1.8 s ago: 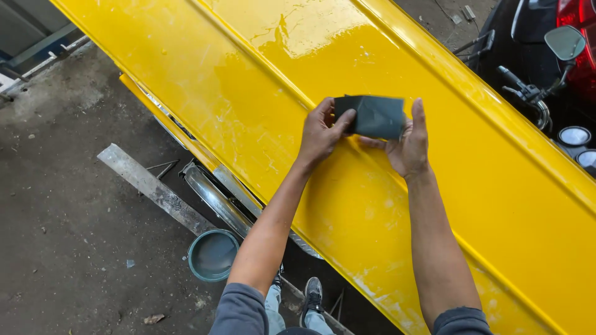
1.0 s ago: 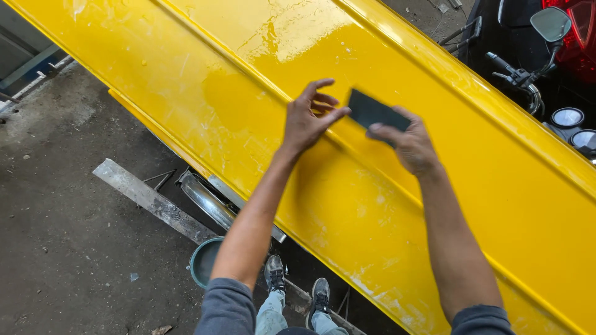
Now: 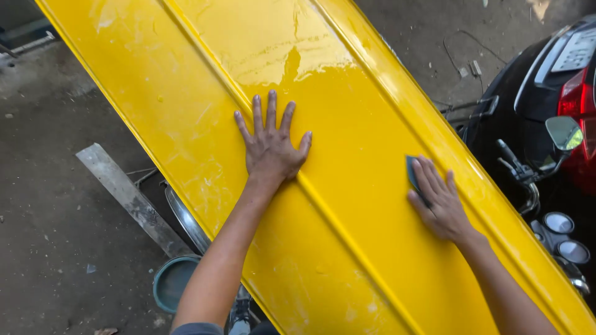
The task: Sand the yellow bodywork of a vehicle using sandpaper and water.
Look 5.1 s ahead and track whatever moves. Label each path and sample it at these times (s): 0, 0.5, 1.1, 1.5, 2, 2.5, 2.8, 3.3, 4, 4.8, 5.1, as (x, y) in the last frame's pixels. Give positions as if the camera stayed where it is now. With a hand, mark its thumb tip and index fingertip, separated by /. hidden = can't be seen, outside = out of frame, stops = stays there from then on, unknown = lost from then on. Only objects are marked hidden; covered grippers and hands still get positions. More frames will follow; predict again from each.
folded dark grey sandpaper: (417, 180) (397, 212) (367, 184) (364, 221) (418, 298) (465, 322) (441, 204) (422, 168) (479, 229) (413, 157) (479, 251)
left hand: (307, 137)/(288, 104) (305, 136)/(286, 103) (302, 135)/(284, 104) (300, 133)/(284, 102) (311, 127)/(295, 104) (334, 140)/(314, 110) (396, 202)/(388, 166) (403, 206)/(382, 163) (402, 199)/(379, 159) (395, 190)/(378, 156) (391, 183)/(374, 150)
right hand: (404, 183)/(410, 151) (386, 223)/(394, 186) (361, 196)/(367, 159) (353, 231)/(356, 194) (403, 298)/(407, 260) (452, 324)/(467, 288) (438, 225)/(449, 194) (426, 195)/(433, 163) (464, 231)/(469, 196) (407, 184)/(417, 148) (460, 254)/(466, 216)

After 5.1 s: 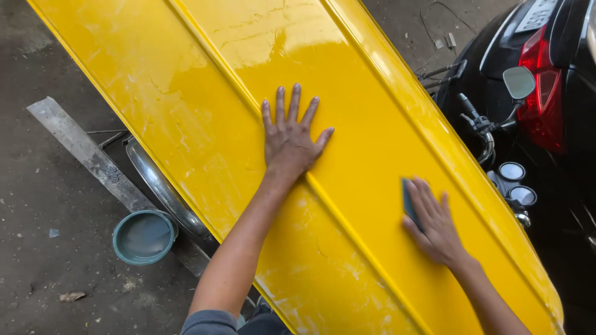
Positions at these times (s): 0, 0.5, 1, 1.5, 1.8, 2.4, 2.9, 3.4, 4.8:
folded dark grey sandpaper: (413, 202) (383, 176) (378, 192) (367, 226) (435, 243) (452, 210) (424, 154) (437, 178) (461, 326)
left hand: (330, 133)/(315, 100) (328, 129)/(313, 97) (331, 126)/(316, 94) (330, 123)/(321, 95) (334, 124)/(322, 94) (391, 178)/(377, 139) (393, 174)/(377, 135) (383, 168)/(373, 134) (383, 181)/(376, 145)
right hand: (396, 205)/(403, 170) (371, 186)/(382, 150) (384, 207)/(383, 178) (369, 244)/(366, 212) (428, 260)/(438, 229) (445, 232)/(456, 204) (419, 178)/(430, 150) (433, 199)/(446, 168) outside/(454, 303)

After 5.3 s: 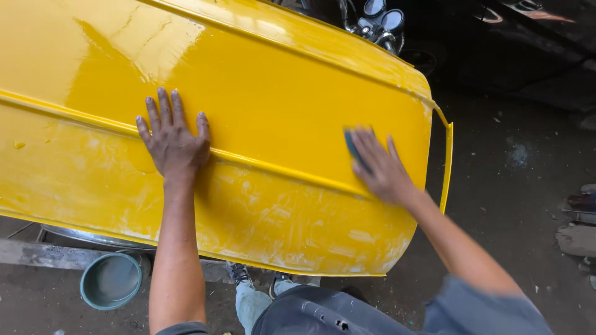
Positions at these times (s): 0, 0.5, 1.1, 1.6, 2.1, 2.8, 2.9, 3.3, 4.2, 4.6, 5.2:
folded dark grey sandpaper: (358, 151) (415, 179) (434, 117) (434, 113) (432, 128) (393, 191) (357, 184) (401, 148) (356, 165) (390, 115) (365, 90)
left hand: (202, 116)/(172, 91) (210, 116)/(176, 89) (296, 111)/(255, 83) (299, 111)/(258, 83) (299, 111)/(257, 83) (295, 112)/(256, 84) (297, 112)/(257, 84) (297, 112)/(258, 85) (235, 106)/(202, 78) (234, 107)/(196, 83) (231, 106)/(194, 88)
right hand: (355, 161)/(355, 129) (408, 182)/(411, 153) (425, 134)/(434, 108) (427, 130)/(435, 105) (425, 147)/(434, 122) (397, 214)/(387, 195) (362, 206)/(353, 187) (410, 173)/(400, 154) (367, 178)/(355, 163) (389, 124)/(379, 110) (360, 106)/(354, 88)

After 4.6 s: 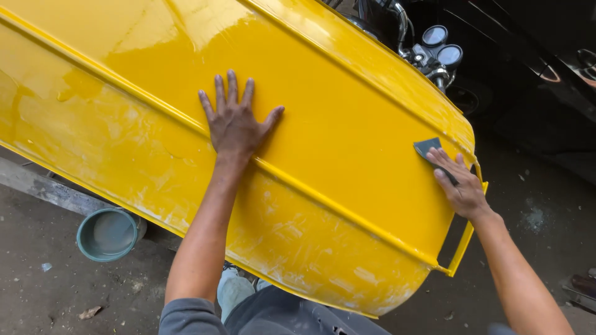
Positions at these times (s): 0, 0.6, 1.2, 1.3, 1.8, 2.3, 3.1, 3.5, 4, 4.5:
folded dark grey sandpaper: (432, 154) (412, 124) (344, 134) (329, 92) (293, 152) (296, 153) (403, 191) (431, 176) (433, 222) (478, 173)
left hand: (281, 110)/(250, 77) (278, 108)/(246, 82) (264, 104)/(249, 94) (263, 103)/(250, 92) (261, 109)/(249, 83) (261, 109)/(248, 83) (267, 104)/(255, 76) (286, 106)/(268, 72) (335, 109)/(306, 70) (411, 164)/(389, 120)
right hand: (428, 164)/(421, 147) (402, 138)/(401, 119) (353, 158)/(345, 136) (336, 127)/(329, 107) (315, 183)/(302, 162) (318, 187)/(305, 166) (407, 209)/(403, 186) (433, 192)/(436, 170) (438, 231)/(435, 210) (487, 181)/(471, 176)

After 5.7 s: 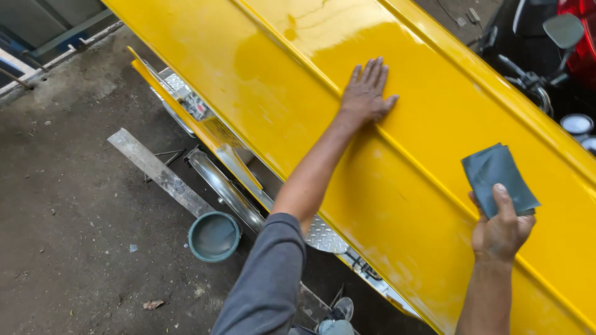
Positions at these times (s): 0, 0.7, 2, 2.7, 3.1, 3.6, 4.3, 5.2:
folded dark grey sandpaper: (499, 181) (185, 223) (161, 209) outside (379, 43) (443, 51) (397, 7) outside
left hand: (395, 100)/(386, 68) (151, 256)/(149, 255) (156, 215)/(161, 210) outside (335, 12)/outside outside outside outside
right hand: (498, 186)/(513, 171) (185, 224)/(194, 209) (144, 208)/(145, 207) outside (365, 61)/(384, 33) (418, 56)/(436, 36) (389, 20)/(407, 2) outside

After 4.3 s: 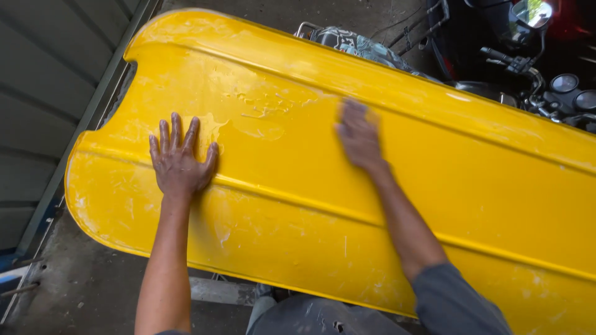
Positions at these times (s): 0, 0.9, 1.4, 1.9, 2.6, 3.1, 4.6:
folded dark grey sandpaper: (350, 115) (273, 119) (240, 122) (273, 99) (270, 163) (274, 118) (220, 150)
left hand: (215, 145)/(195, 118) (200, 161)/(177, 131) (213, 163)/(191, 138) (195, 164)/(168, 142) (207, 176)/(178, 145) (217, 164)/(189, 137) (234, 150)/(232, 113)
right hand: (348, 130)/(357, 107) (261, 132)/(264, 101) (236, 133)/(235, 104) (268, 112)/(269, 91) (259, 172)/(260, 140) (274, 116)/(281, 115) (397, 236)/(407, 231)

